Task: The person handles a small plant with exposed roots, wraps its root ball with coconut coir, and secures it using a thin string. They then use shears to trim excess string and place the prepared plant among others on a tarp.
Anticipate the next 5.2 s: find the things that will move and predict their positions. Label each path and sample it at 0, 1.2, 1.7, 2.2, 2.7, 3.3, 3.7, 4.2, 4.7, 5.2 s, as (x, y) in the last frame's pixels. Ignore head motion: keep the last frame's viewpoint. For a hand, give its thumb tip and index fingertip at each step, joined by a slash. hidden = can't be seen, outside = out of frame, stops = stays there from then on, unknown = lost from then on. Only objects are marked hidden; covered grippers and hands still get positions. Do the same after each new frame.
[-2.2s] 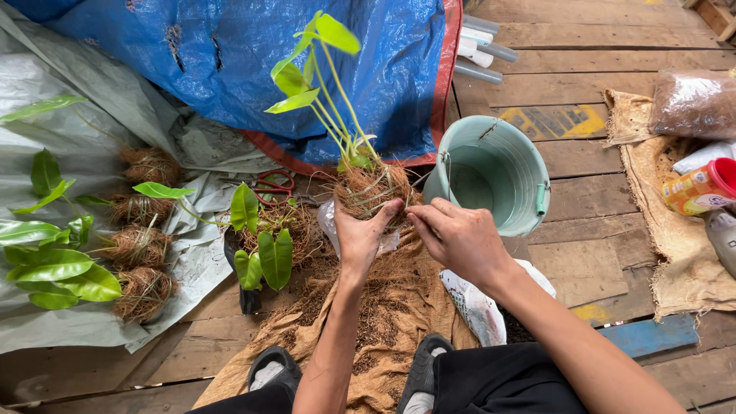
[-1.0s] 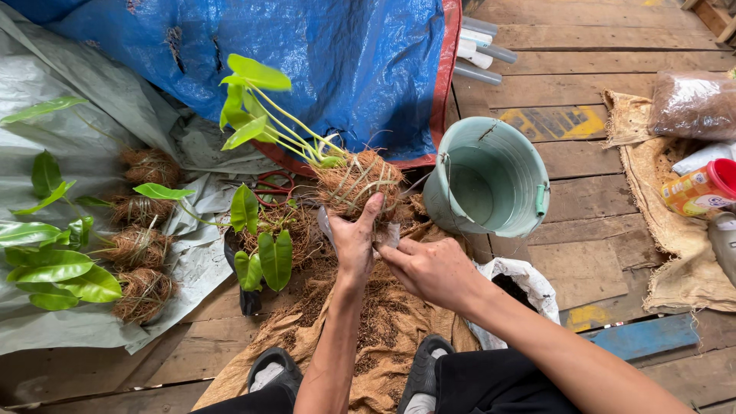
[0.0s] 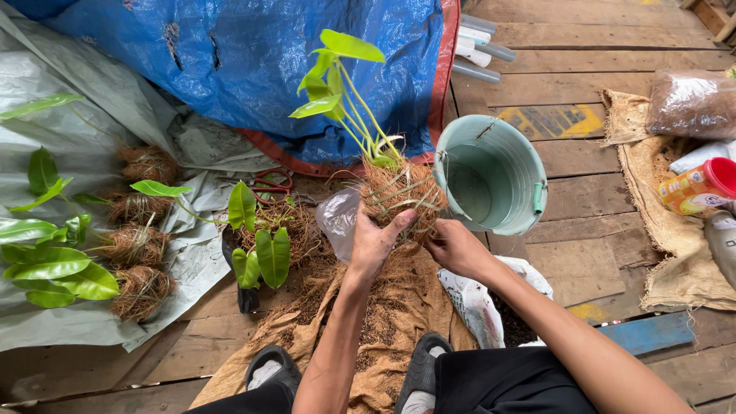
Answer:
plant with coir-wrapped, string-tied root ball: (401, 193) (411, 211) (408, 207) (400, 198) (398, 194) (394, 191) (398, 194) (413, 199) stops
left hand: (410, 214)/(395, 188) (418, 246)/(405, 190) (426, 240)/(398, 188) (423, 223)/(392, 186) (422, 218)/(392, 188) (415, 210)/(390, 187) (424, 216)/(388, 184) (439, 228)/(403, 181) stops
right hand: (426, 241)/(438, 243) (450, 199)/(455, 200) (454, 202)/(460, 205) (440, 209)/(445, 212) (430, 215)/(434, 213) (423, 218)/(425, 214) (424, 224)/(429, 215) (432, 235)/(419, 213) (432, 224)/(426, 212) (425, 224)/(424, 213)

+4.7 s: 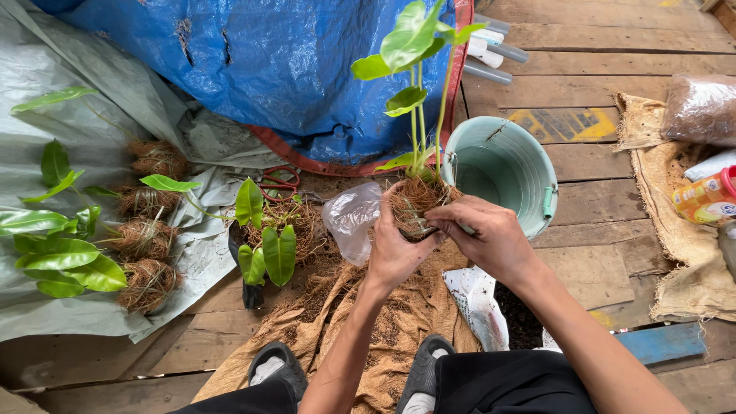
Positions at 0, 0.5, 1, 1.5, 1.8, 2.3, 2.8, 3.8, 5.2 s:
plant with coir-wrapped, string-tied root ball: (421, 201) (423, 202) (428, 204) (431, 207) (428, 208) (433, 211) (438, 194) (297, 123) (152, 157)
left hand: (444, 233)/(408, 182) (445, 231)/(409, 186) (448, 237)/(409, 185) (448, 239)/(412, 185) (439, 242)/(408, 189) (412, 207)/(416, 185) (419, 198)/(419, 176) (279, 117)/(282, 100) (146, 171)/(153, 170)
right hand: (437, 226)/(431, 214) (430, 226)/(429, 215) (426, 225)/(423, 213) (418, 222)/(471, 147) (420, 217)/(431, 183) (430, 212)/(434, 187) (438, 199)/(441, 169) (307, 115)/(309, 91) (142, 160)/(155, 134)

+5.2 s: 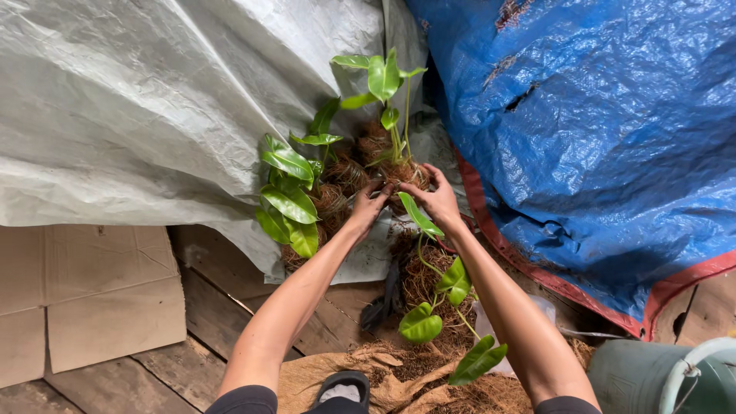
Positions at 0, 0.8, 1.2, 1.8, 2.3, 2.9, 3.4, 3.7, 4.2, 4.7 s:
plant with coir-wrapped, string-tied root ball: (405, 181) (380, 179) (383, 180) (400, 179) (412, 180) (382, 183) (379, 180) (378, 184) (388, 187) (388, 187)
left hand: (390, 187)/(391, 183) (367, 187)/(365, 190) (365, 207)/(362, 199) (383, 199)/(381, 190) (382, 193)/(373, 175) (385, 196)/(360, 180) (384, 194)/(357, 180) (388, 198)/(361, 183) (387, 213)/(376, 197) (436, 189)/(439, 181)
right hand: (404, 188)/(423, 166) (377, 186)/(397, 161) (382, 191)/(404, 163) (393, 190)/(414, 168) (408, 193)/(425, 169) (404, 179)/(389, 155) (387, 179)/(384, 166) (382, 185)/(381, 168) (412, 183)/(418, 167) (504, 225)/(497, 214)

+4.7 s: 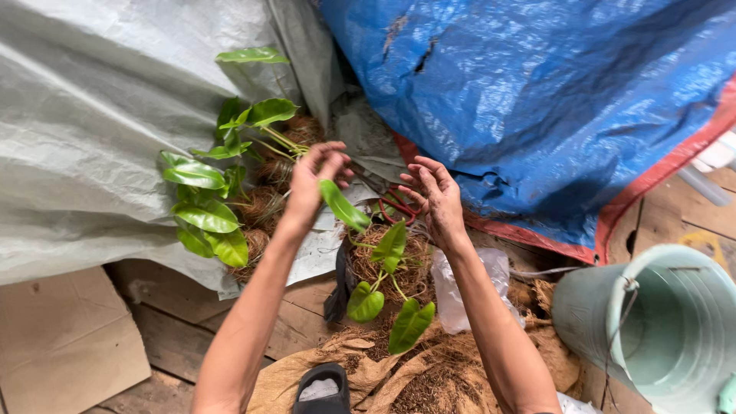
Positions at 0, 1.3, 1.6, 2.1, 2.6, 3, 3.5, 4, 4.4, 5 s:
plant with exposed tangled roots: (389, 262) (385, 254) (388, 255) (393, 280) (390, 289) (390, 292) (393, 291) (392, 284) (392, 297) (392, 299)
left hand: (341, 155)/(344, 146) (373, 303)/(357, 280) (391, 289)/(380, 255) (398, 276)/(395, 268) (407, 277)/(392, 266) (406, 275)/(395, 266) (396, 281)/(395, 274) (402, 305)/(386, 278) (404, 283)/(404, 270) (398, 282)/(400, 272)
right hand: (424, 170)/(416, 161) (391, 289)/(422, 260) (397, 291)/(410, 265) (413, 306)/(422, 301) (416, 298)/(417, 293) (422, 298)/(426, 290) (421, 309)/(430, 289) (415, 295)/(420, 289) (417, 311)/(427, 300) (417, 294)/(416, 281)

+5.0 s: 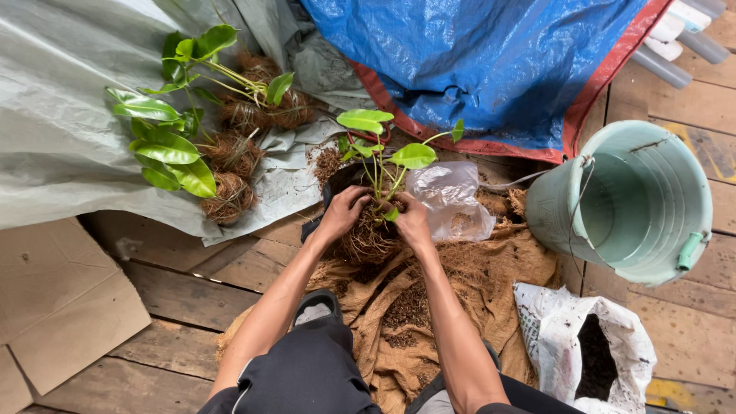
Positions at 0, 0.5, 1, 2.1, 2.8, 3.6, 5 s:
plant with exposed tangled roots: (373, 227) (376, 226) (372, 223) (375, 227) (369, 226) (373, 211) (369, 225)
red-handled shears: (360, 131) (360, 131) (360, 131) (360, 131) (360, 131) (359, 123) (425, 233)
left hand: (366, 199)/(368, 190) (382, 201)/(366, 187) (373, 190)/(367, 191) (368, 195)/(367, 188) (363, 196)/(362, 193) (352, 190)/(352, 192) (366, 202)/(367, 202)
right hand: (385, 205)/(385, 196) (377, 200)/(381, 197) (379, 201)/(385, 199) (382, 205)/(384, 199) (377, 206)/(378, 197) (372, 151)/(373, 133) (421, 238)/(428, 235)

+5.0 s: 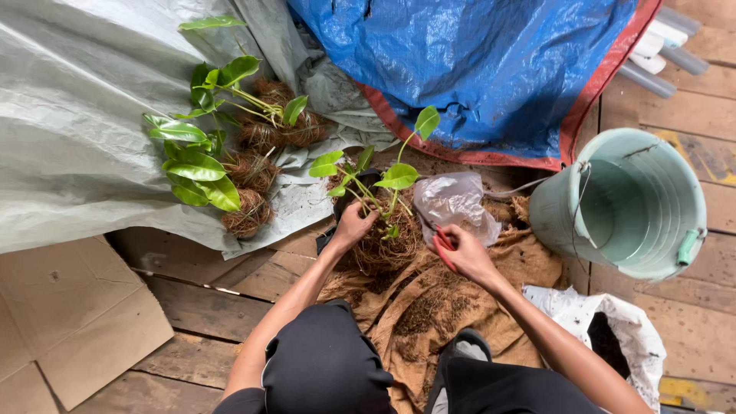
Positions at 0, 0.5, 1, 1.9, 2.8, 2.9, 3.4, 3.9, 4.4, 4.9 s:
red-handled shears: (437, 238) (416, 217) (419, 202) (435, 227) (425, 229) (431, 225) (417, 229) (423, 227) (426, 227) (402, 201)
left hand: (378, 211)/(379, 212) (384, 208)/(381, 207) (391, 213)/(387, 201) (381, 211)/(378, 207) (389, 217)/(375, 201) (382, 213)/(372, 200) (379, 209)/(372, 198) (379, 206)/(375, 199) (374, 207)/(372, 198) (381, 213)/(379, 204)
right hand: (433, 244)/(439, 242) (398, 216)/(405, 215) (401, 207)/(412, 205) (422, 230)/(433, 235) (412, 232)/(411, 229) (417, 231)/(419, 231) (407, 243)/(418, 236) (414, 243)/(430, 232) (413, 232)/(425, 226) (389, 203)/(398, 197)

